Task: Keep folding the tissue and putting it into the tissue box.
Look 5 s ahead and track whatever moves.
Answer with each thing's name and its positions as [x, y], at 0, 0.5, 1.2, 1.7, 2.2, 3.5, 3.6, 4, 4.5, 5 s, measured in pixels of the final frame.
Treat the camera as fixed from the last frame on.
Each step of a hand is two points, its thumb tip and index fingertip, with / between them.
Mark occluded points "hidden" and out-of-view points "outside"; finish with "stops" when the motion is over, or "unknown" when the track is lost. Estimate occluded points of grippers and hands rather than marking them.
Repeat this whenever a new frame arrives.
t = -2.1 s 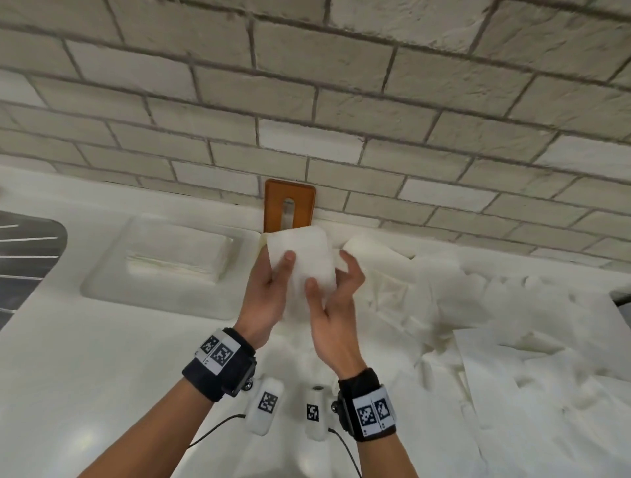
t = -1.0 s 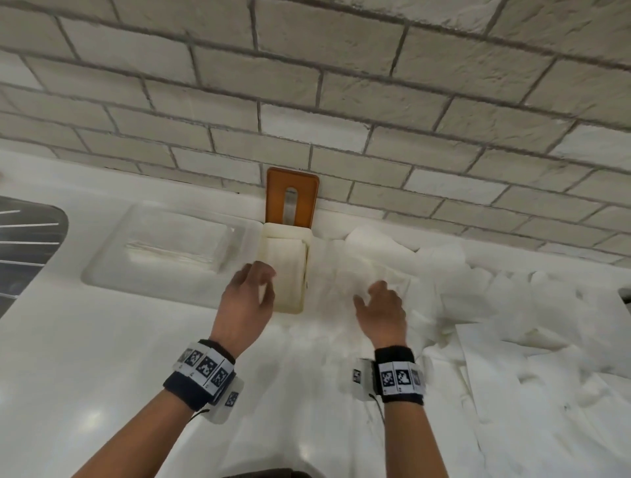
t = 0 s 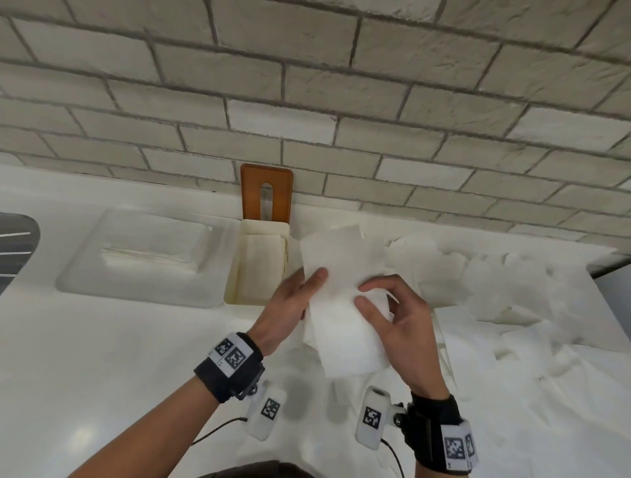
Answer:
white tissue: [341, 301] [329, 283] [318, 279] [262, 252] [257, 255] [254, 275] [254, 275] [254, 275] [254, 275] hidden
white tissue: hidden hidden hidden hidden hidden [276, 361] [275, 351] [232, 357] [264, 420] [250, 346]
left hand: [323, 269]/[333, 269] [294, 251]/[284, 280] [287, 247]/[313, 251] [236, 228]/[246, 229] [225, 295]/[227, 275] [288, 338]/[290, 309] [272, 331]/[273, 314] [238, 336]/[235, 329] [272, 337]/[288, 337] [252, 295]/[264, 286]
right hand: [360, 300]/[363, 292] [382, 281]/[394, 274] [342, 278]/[347, 262] [289, 270]/[283, 263] [251, 284]/[259, 281] [323, 300]/[326, 304] [333, 316]/[339, 321] [314, 385]/[321, 379] [279, 354]/[283, 343] [276, 294]/[302, 260]

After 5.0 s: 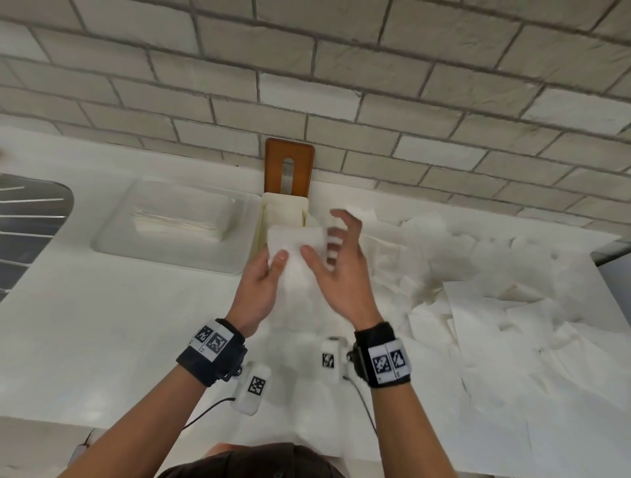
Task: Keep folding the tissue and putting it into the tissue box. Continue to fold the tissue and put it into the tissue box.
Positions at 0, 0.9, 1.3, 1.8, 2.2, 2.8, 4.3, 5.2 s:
white tissue: [296, 271] [288, 223] [288, 223] [288, 223] [288, 223] [288, 223] hidden hidden
white tissue: hidden hidden [319, 297] [313, 286] [310, 276] [299, 281] [280, 233] [280, 233]
left hand: [282, 251]/[291, 244] [250, 271]/[243, 263] [312, 306]/[302, 296] [297, 268]/[290, 269] [299, 254]/[290, 243] [296, 253]/[294, 246] [308, 310]/[316, 309] [308, 281]/[319, 278]
right hand: [305, 248]/[329, 218] [320, 245]/[318, 239] [323, 289]/[330, 288] [345, 295]/[359, 288] [336, 264]/[341, 261] [321, 264]/[327, 259] [397, 355]/[403, 347] [373, 276]/[373, 269]

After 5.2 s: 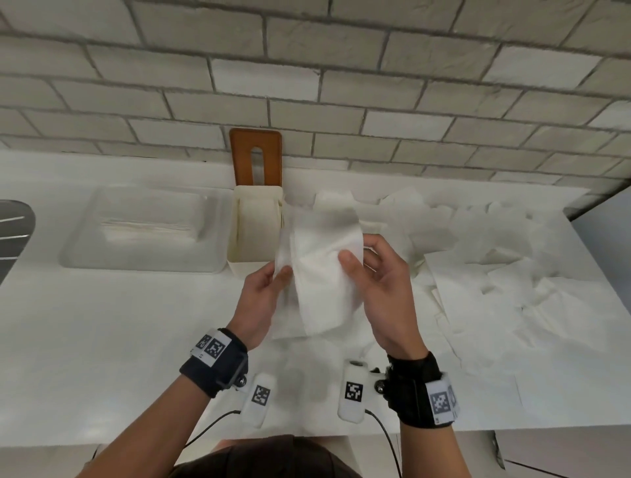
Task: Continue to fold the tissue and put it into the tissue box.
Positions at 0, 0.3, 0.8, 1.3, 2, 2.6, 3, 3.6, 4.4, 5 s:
white tissue: [323, 268] [309, 276] [302, 247] [257, 213] [260, 224] [260, 224] [260, 224] hidden hidden hidden
white tissue: hidden hidden hidden hidden hidden [379, 232] [379, 224] [342, 257] [308, 223] [286, 219]
white tissue: hidden hidden hidden hidden hidden hidden [324, 255] [286, 215] hidden hidden
left hand: [288, 269]/[299, 266] [269, 246]/[298, 251] [281, 233]/[289, 229] [232, 219]/[221, 210] [306, 283]/[310, 277] [279, 289]/[310, 278] [319, 265]/[325, 235] [302, 215]/[295, 190] [292, 189]/[294, 195] [273, 182]/[269, 190]
right hand: [348, 256]/[347, 248] [330, 265]/[338, 250] [315, 245]/[343, 221] [271, 235]/[268, 225] [354, 292]/[348, 278] [392, 216]/[394, 214] [389, 228]/[398, 207] [347, 269]/[343, 242] [310, 212]/[319, 180] [297, 230]/[325, 203]

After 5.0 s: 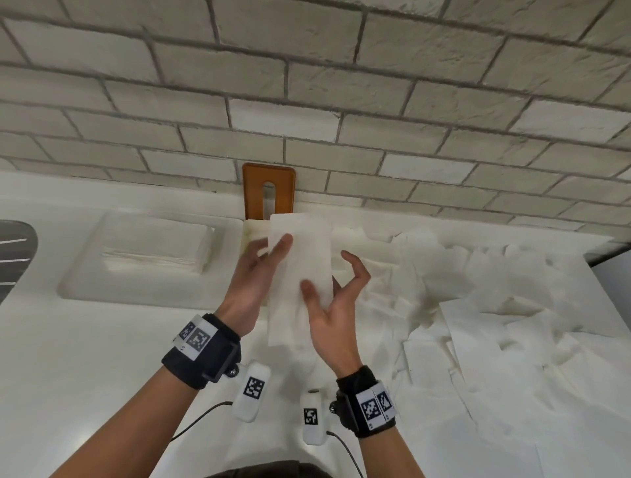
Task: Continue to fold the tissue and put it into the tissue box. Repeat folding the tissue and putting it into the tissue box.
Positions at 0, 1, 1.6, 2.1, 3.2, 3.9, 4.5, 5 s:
white tissue: [299, 278] [267, 266] [267, 266] [267, 266] hidden hidden hidden hidden
white tissue: hidden hidden hidden [346, 314] [309, 269] [282, 262] [270, 259] [266, 262]
left hand: [287, 235]/[281, 236] [242, 288]/[241, 267] [278, 345]/[320, 326] [315, 281]/[306, 274] [289, 233]/[298, 233] [252, 226]/[263, 227] [252, 262]/[259, 245] [284, 305]/[290, 302]
right hand: [309, 284]/[340, 257] [311, 277]/[320, 271] [377, 328]/[383, 332] [388, 309]/[402, 312] [318, 265]/[319, 261] [311, 277]/[294, 280] [263, 289]/[266, 278] [374, 311]/[396, 311]

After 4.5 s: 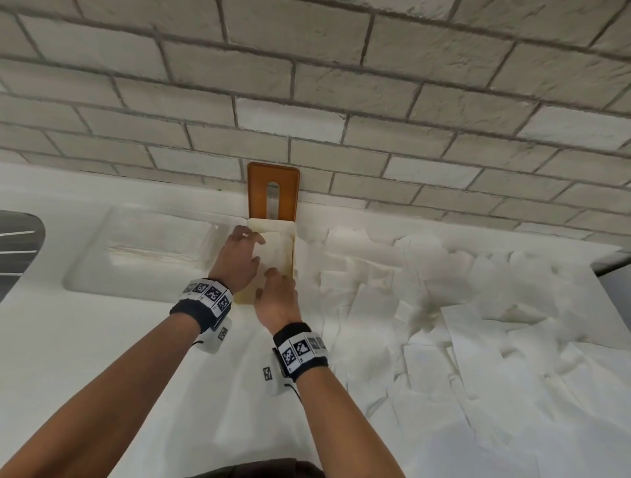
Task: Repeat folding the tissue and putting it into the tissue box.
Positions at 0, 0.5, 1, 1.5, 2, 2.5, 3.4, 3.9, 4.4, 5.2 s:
white tissue: hidden hidden [330, 314] [274, 262] [270, 257] [270, 257] hidden hidden hidden hidden
white tissue: hidden hidden hidden hidden [357, 326] [345, 314] [264, 253] [271, 264] [271, 264] hidden
left hand: [253, 261]/[261, 244] [284, 305]/[290, 301] [320, 301]/[318, 291] [261, 260]/[252, 231] [315, 272]/[307, 257] [335, 284]/[331, 284] [247, 261]/[239, 244] [252, 284]/[254, 270] [301, 344]/[314, 313] [289, 260]/[278, 256]
right hand: [264, 288]/[267, 277] [375, 314]/[396, 315] [371, 300]/[377, 306] [365, 325]/[384, 324] [369, 303]/[378, 308] [361, 294]/[378, 273] [269, 277]/[273, 264] [307, 268]/[306, 255] [361, 329]/[370, 325] [396, 289]/[400, 286]

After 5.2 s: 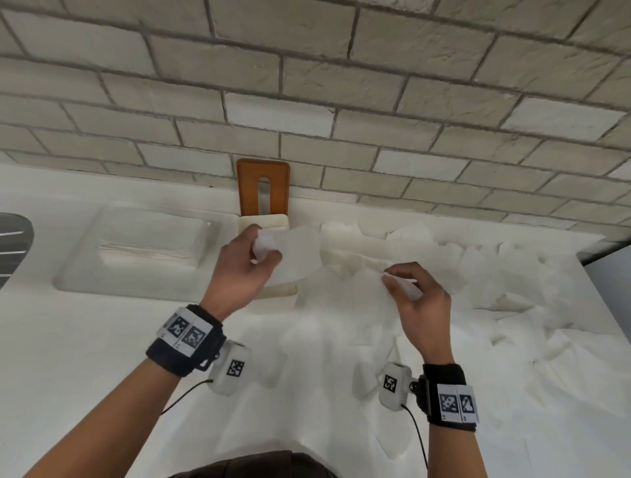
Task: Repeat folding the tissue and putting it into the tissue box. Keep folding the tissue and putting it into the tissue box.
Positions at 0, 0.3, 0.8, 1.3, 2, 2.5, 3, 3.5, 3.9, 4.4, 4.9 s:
white tissue: [289, 255] [281, 240] [295, 278] [232, 268] [175, 236] [214, 247] [242, 248] [260, 241] [264, 259] [272, 257] [266, 283]
white tissue: [373, 301] [367, 275] [326, 266] [294, 268] [264, 250] [259, 271] hidden hidden hidden hidden hidden
left hand: [280, 252]/[270, 248] [290, 232]/[284, 204] [316, 244]/[301, 246] [225, 224]/[215, 227] [184, 221]/[176, 220] [223, 220]/[217, 222] [252, 235]/[245, 224] [268, 202]/[265, 198] [264, 238]/[268, 237] [265, 295]/[277, 257] [307, 253]/[292, 250]
right hand: [387, 278]/[391, 275] [366, 272]/[386, 261] [330, 245]/[345, 243] [307, 233]/[313, 230] [267, 278]/[268, 279] [254, 239]/[265, 215] [253, 227]/[259, 220] [281, 268]/[280, 259] [271, 275]/[276, 263] [331, 308]/[348, 289] [338, 269]/[357, 276]

